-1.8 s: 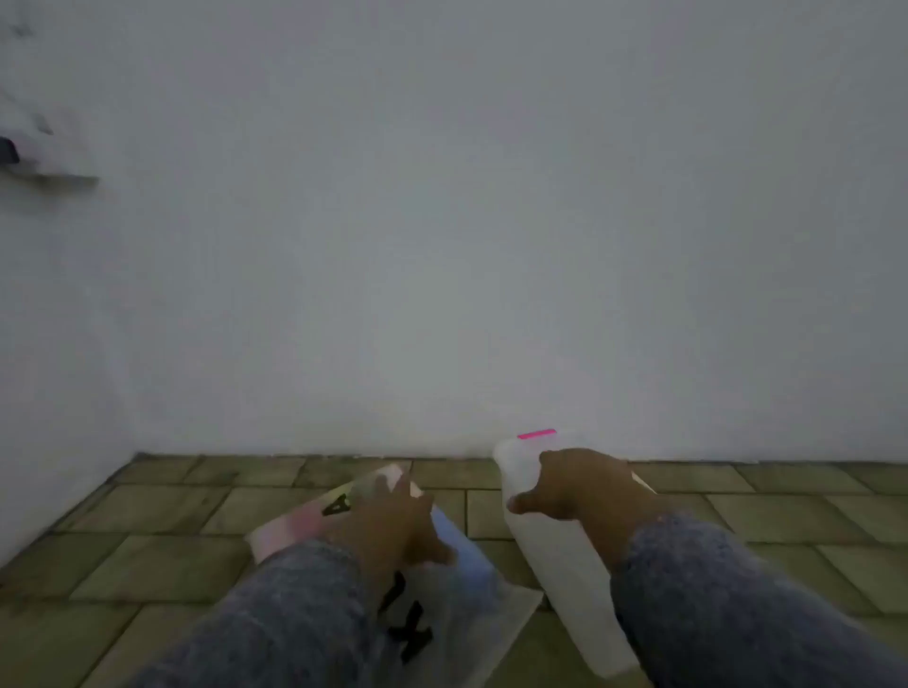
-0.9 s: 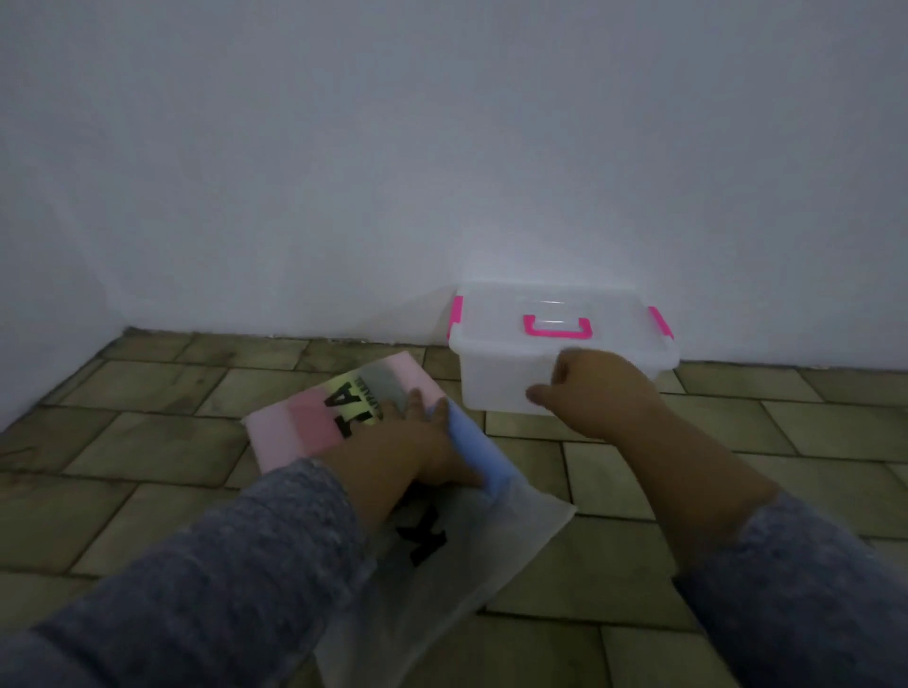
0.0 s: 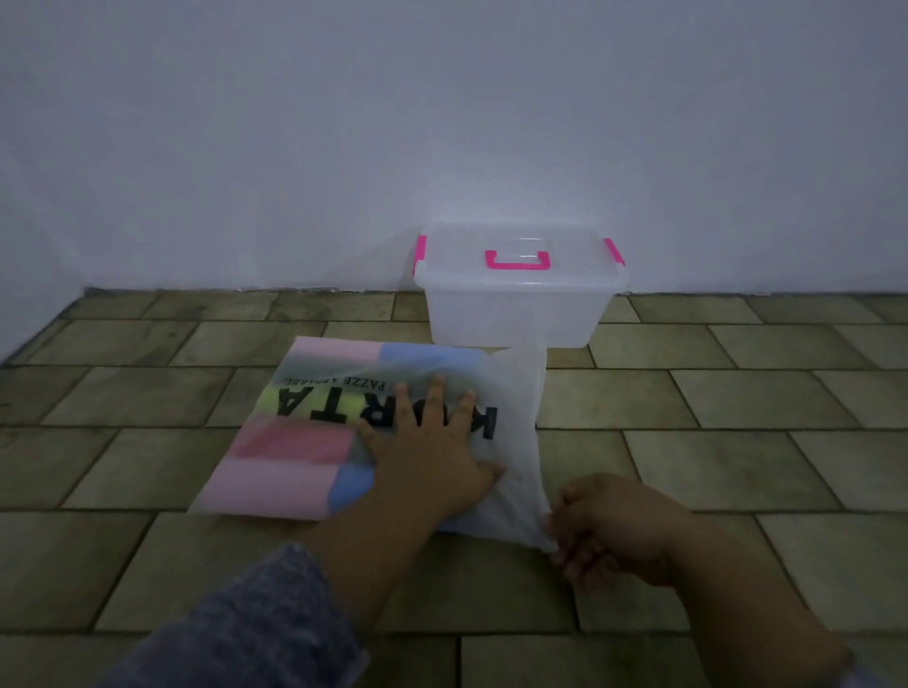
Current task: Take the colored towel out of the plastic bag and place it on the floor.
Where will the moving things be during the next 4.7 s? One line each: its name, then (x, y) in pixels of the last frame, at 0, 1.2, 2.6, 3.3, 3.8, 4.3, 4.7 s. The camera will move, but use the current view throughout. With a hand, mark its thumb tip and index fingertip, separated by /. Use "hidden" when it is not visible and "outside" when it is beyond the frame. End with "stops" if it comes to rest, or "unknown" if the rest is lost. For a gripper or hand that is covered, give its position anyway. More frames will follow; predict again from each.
dark green rolled towel: hidden hidden (478, 416) (471, 417) (472, 414) (550, 386) (538, 359)
left hand: (504, 459)/(468, 383) (533, 516)/(529, 507) (414, 392)/(407, 380) (451, 429)/(434, 357) (450, 426)/(431, 357) stops
right hand: (542, 529)/(552, 540) (532, 332)/(531, 347) (497, 447)/(502, 408) (476, 424)/(479, 407) (465, 426)/(484, 427) (597, 385)/(595, 373) (556, 380)/(586, 363)

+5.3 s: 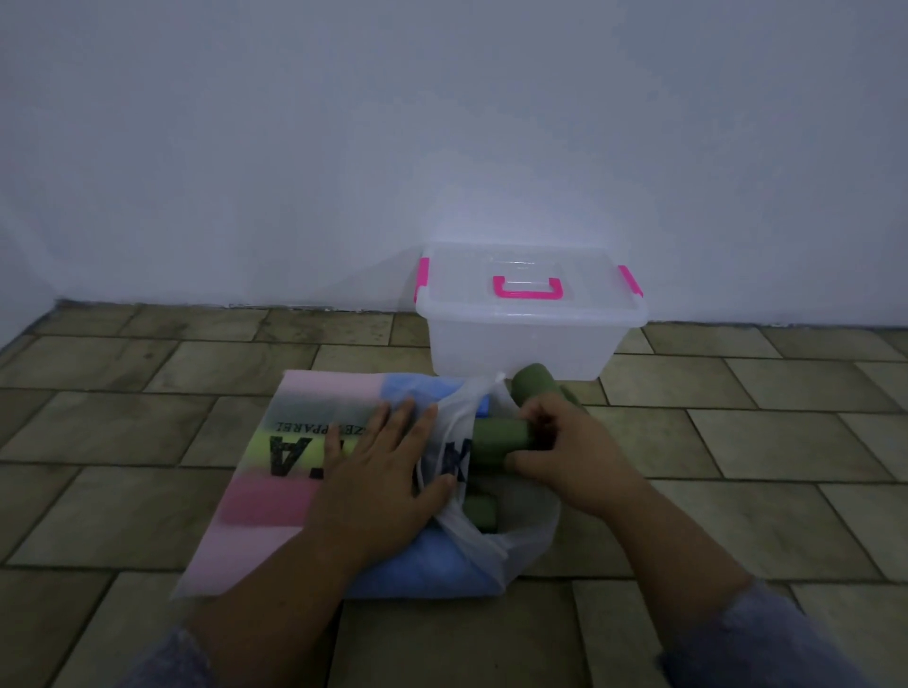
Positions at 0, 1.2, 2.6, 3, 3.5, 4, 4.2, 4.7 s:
translucent KURTA plastic bag: (369, 485) (392, 493) (392, 492) (388, 491) (371, 490) stops
dark green rolled towel: (499, 440) (532, 429) stops
dark green rolled towel: (480, 512) (480, 512) (480, 512) (480, 512) (472, 513) (508, 496) (589, 420) (594, 396)
blue rolled towel: (433, 392) (477, 436) (586, 401) (604, 413) (678, 506) stops
left hand: (448, 471)/(427, 395) (448, 425)/(458, 376) (439, 440)/(426, 390) (439, 443)/(426, 392) (444, 504)/(421, 409) (448, 486)/(418, 409) stops
right hand: (507, 463)/(520, 434) (492, 459)/(486, 415) (617, 404)/(622, 381) (603, 427)/(626, 421) (469, 530)/(472, 505) (521, 480)/(517, 460) (628, 419)/(631, 407) (607, 414)/(626, 405)

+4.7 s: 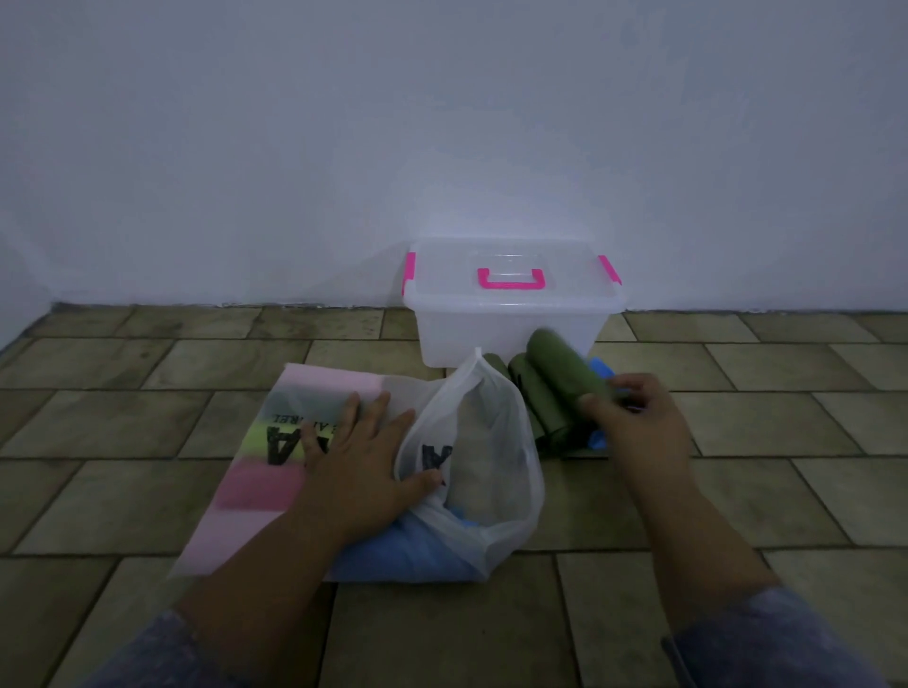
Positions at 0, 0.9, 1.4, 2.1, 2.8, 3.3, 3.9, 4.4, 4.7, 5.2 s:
translucent KURTA plastic bag: (366, 475) (381, 462) (367, 464) (372, 465) (367, 469) (369, 467) (376, 457) (415, 422) (382, 485) (359, 494)
dark green rolled towel: (570, 376) (580, 440) stops
blue rolled towel: (404, 552) (404, 552) (448, 511) (602, 373) (609, 384) (653, 419) stops
lime yellow rolled towel: (279, 443) (279, 443) (279, 443) (279, 443) (279, 443) (279, 443) (279, 443) (279, 443) (279, 443) (475, 558)
left hand: (438, 468)/(410, 400) (470, 498)/(424, 375) (458, 520)/(421, 409) (459, 522)/(401, 403) (458, 524)/(396, 404) (463, 518)/(408, 400) (257, 401)/(259, 405) (321, 205)/(318, 238) (259, 342)/(222, 331) (453, 469)/(438, 384)
right hand: (586, 396)/(604, 386) (476, 569)/(452, 543) (474, 491)/(452, 448) (628, 391)/(660, 379) (625, 391)/(630, 400) (502, 472)/(512, 419) (490, 516)/(511, 457) (536, 517)/(540, 495) (530, 533)/(544, 492) (507, 566)/(499, 492)

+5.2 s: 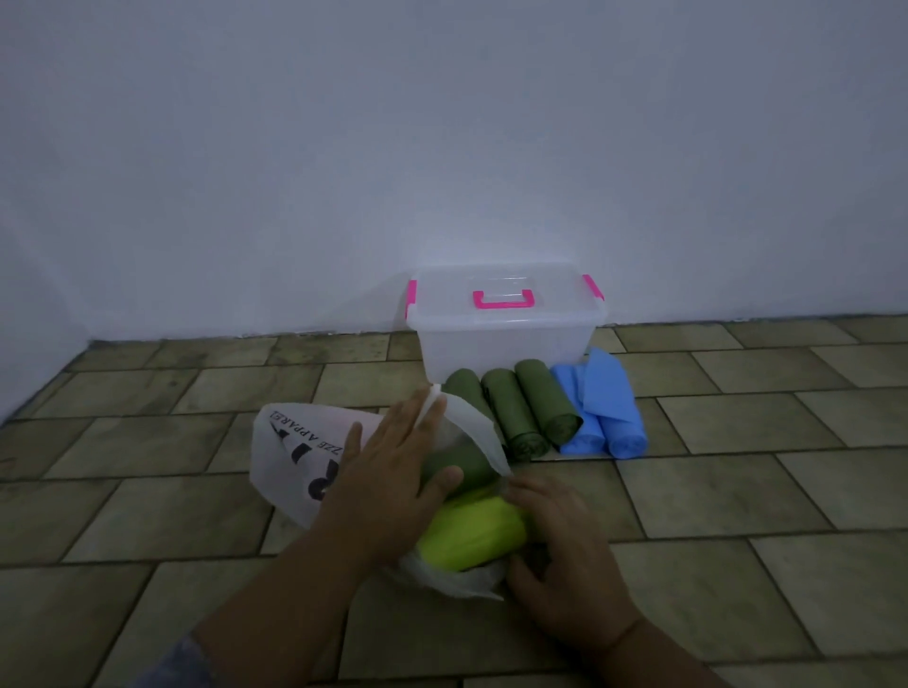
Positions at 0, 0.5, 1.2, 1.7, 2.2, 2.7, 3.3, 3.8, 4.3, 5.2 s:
translucent KURTA plastic bag: (372, 489) (379, 486) (376, 487) (387, 501) (404, 500) (403, 503) (403, 499) (404, 499) (404, 487) (367, 503)
dark green rolled towel: (461, 465) (461, 465) (438, 468) (474, 453) (526, 374) (520, 384) stops
lime yellow rolled towel: (472, 531) (520, 438) (596, 389) stops
red rolled towel: (296, 485) (296, 485) (296, 485) (296, 485) (296, 485) (445, 531) (609, 356) (563, 383) stops
left hand: (454, 465)/(438, 390) (414, 457)/(409, 400) (413, 447)/(410, 400) (393, 436)/(405, 407) (413, 449)/(414, 420) (420, 458)/(414, 422) (414, 453)/(400, 417) (413, 446)/(395, 408) (302, 363)/(303, 370) (388, 417)/(338, 354)
right hand: (507, 555)/(497, 486) (562, 444)/(579, 404) (470, 471)/(450, 451) (502, 484)/(481, 446) (536, 381)/(549, 353) (448, 562)/(430, 503) (624, 384)/(645, 354) (529, 443)/(553, 404) (494, 537)/(532, 463) (522, 543)/(539, 471)

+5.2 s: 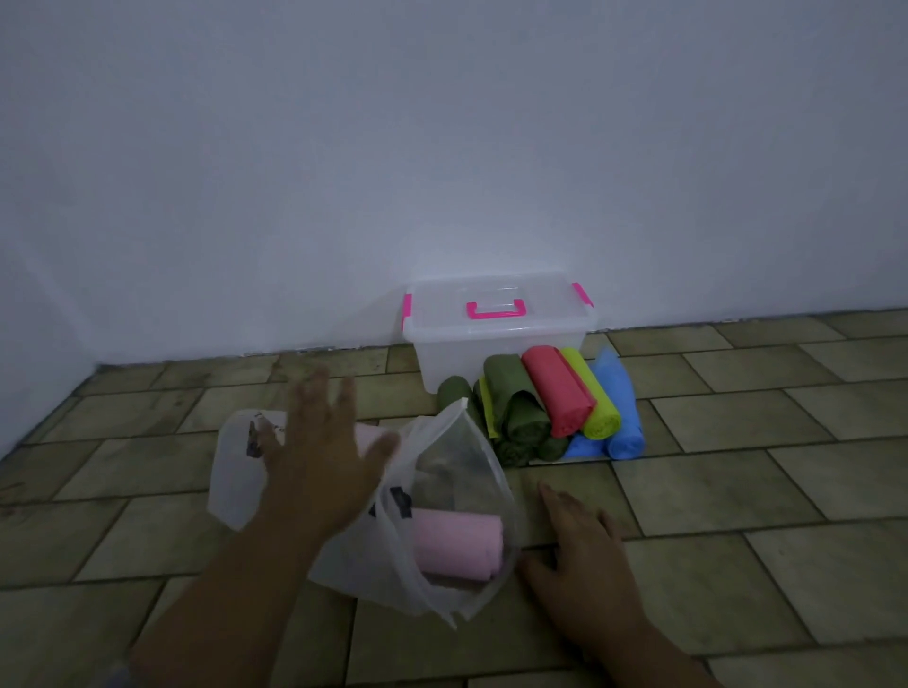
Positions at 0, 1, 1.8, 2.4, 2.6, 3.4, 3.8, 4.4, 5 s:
translucent KURTA plastic bag: (369, 511) (363, 507) (385, 445) (355, 463) (333, 473) (271, 423) (261, 397) stops
light pink rolled towel: (454, 543) (580, 499) (613, 506) (613, 506) (613, 506) (613, 506) (580, 494) (460, 501) (442, 455)
light pink rolled towel: (356, 420) (356, 420) (356, 420) (356, 420) (356, 420) (465, 454) (458, 489) (423, 462) (378, 499)
left hand: (386, 426)/(338, 368) (375, 431)/(342, 400) (293, 276)/(318, 234) (268, 327)/(273, 297) (312, 406)/(274, 348) (366, 402)/(323, 394) (450, 463)/(398, 427) (451, 480)/(397, 442) (457, 381)/(441, 378)
right hand: (521, 546)/(536, 474) (560, 530)/(595, 459) (471, 561)/(507, 473) (488, 558)/(508, 477) (483, 538)/(491, 478) (481, 519)/(483, 475) (564, 476)/(572, 437) (441, 502)/(459, 467) (559, 375)/(581, 367)

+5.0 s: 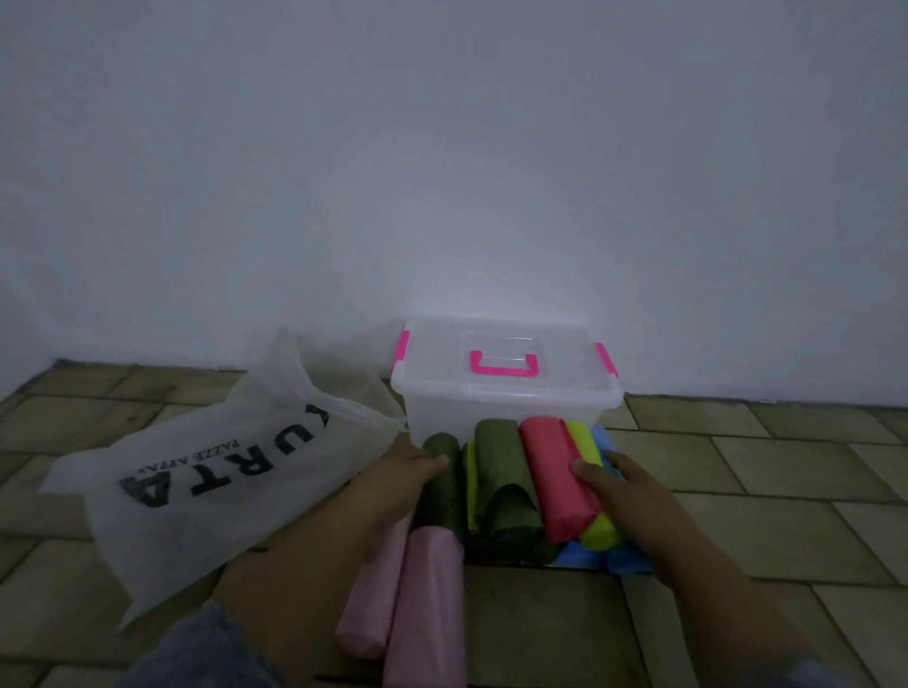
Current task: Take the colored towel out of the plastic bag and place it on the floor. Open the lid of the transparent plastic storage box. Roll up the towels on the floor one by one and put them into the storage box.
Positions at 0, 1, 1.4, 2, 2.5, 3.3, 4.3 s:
transparent storage box: (504, 406) (489, 406) (483, 410) (483, 402) (492, 382) stops
clear lid with pink handle: (505, 360) (490, 358) (484, 358) (487, 349) (663, 400) (671, 484) (661, 535)
dark green rolled towel: (441, 484) (397, 486) stops
blue rolled towel: (619, 511) (578, 501) stops
lime yellow rolled towel: (592, 487) (549, 485) stops
red rolled towel: (558, 477) (511, 477) stops
light pink rolled towel: (427, 607) (427, 607) (427, 607) (427, 607) (427, 607) (427, 607) (389, 673)
left hand: (446, 452)/(429, 439) (412, 339)/(399, 354) (386, 351)/(396, 363) (429, 395)/(352, 330) (435, 391)/(384, 343) (392, 410)/(364, 361) (278, 678)/(274, 606)
right hand: (570, 460)/(595, 446) (578, 337)/(593, 362) (581, 362)/(578, 374) (538, 386)/(536, 367) (665, 470)/(680, 465) (620, 477)/(621, 461) (399, 679)/(446, 647)

